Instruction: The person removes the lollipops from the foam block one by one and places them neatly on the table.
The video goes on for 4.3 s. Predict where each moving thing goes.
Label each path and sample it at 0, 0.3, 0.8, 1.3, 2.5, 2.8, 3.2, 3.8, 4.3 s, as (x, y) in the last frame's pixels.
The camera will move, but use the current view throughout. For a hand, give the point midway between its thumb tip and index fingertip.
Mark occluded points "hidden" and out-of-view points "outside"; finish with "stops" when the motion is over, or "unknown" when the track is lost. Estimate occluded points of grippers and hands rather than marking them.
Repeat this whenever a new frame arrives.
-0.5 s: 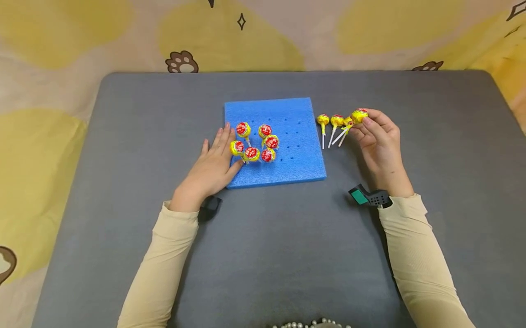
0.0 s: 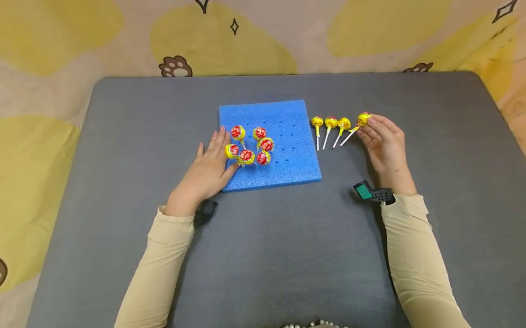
yellow and red lollipop: (363, 119) (367, 123) (360, 127) (356, 128) stops
right hand: (365, 118) (367, 120) (359, 122) (358, 122) (360, 124) (363, 123) (368, 118) (326, 124) (290, 131)

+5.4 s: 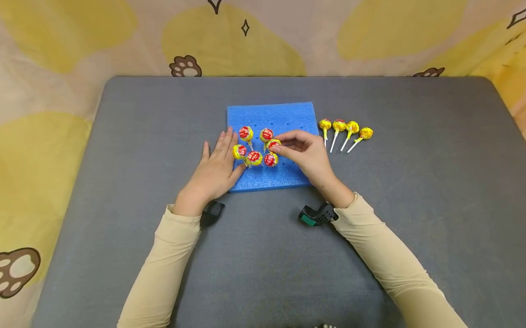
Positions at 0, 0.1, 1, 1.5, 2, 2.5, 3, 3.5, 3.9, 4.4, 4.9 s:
yellow and red lollipop: (274, 146) (274, 146) (287, 140) (294, 136) (297, 133) (299, 135) (313, 141) (330, 142) (344, 137) (367, 129) (385, 128)
right hand: (271, 144) (271, 144) (287, 138) (296, 133) (299, 129) (297, 134) (311, 140) (329, 139) (345, 134) (367, 126) (386, 125)

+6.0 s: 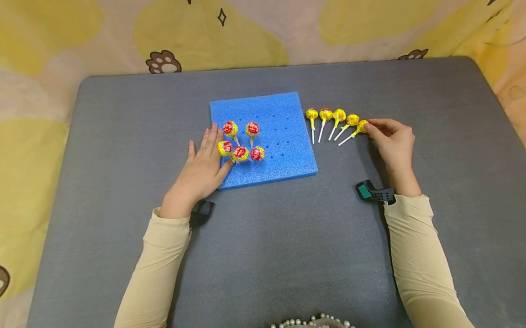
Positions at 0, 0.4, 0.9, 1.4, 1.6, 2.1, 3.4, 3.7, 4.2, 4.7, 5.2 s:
yellow and red lollipop: (257, 154) (257, 154) (257, 154) (257, 154) (257, 154) (257, 154) (257, 154) (258, 155) (258, 154) (269, 142) (280, 132)
right hand: (365, 122) (365, 123) (363, 124) (367, 122) (370, 120) (359, 118) (265, 150) (257, 156) (257, 157) (266, 147) (278, 136)

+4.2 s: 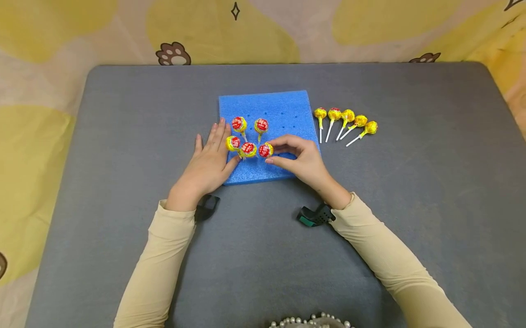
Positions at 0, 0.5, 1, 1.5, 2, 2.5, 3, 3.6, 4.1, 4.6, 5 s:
yellow and red lollipop: (265, 151) (277, 139) (289, 130) (298, 123) (328, 128) (343, 141) (326, 145) stops
right hand: (265, 154) (275, 145) (287, 134) (294, 126) (326, 132) (339, 143) (325, 148) (325, 151) (324, 158) stops

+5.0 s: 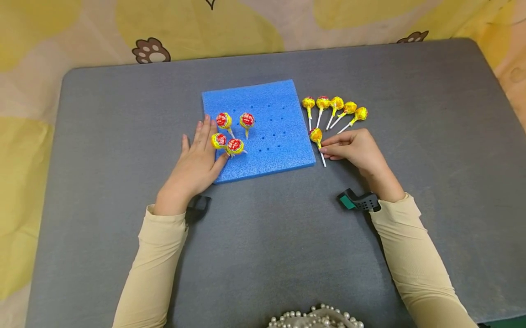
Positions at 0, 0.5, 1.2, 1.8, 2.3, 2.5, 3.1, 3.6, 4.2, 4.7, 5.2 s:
yellow and red lollipop: (247, 120) (247, 120) (247, 120) (247, 120) (245, 121) (245, 120) (254, 109) (251, 108) (257, 111) (271, 117) (294, 128)
right hand: (319, 148) (322, 143) (285, 135) (254, 130) (244, 128) (243, 126) (250, 117) (251, 117) (257, 120) (271, 129) (293, 141)

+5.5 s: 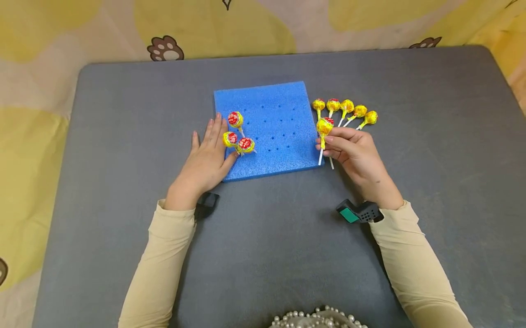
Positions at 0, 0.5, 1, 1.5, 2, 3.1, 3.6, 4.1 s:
yellow and red lollipop: (325, 127) (347, 126) (342, 132) (339, 134) stops
right hand: (322, 138) (344, 136) (340, 139) (337, 142) (336, 143) (339, 144) (342, 138) (326, 138)

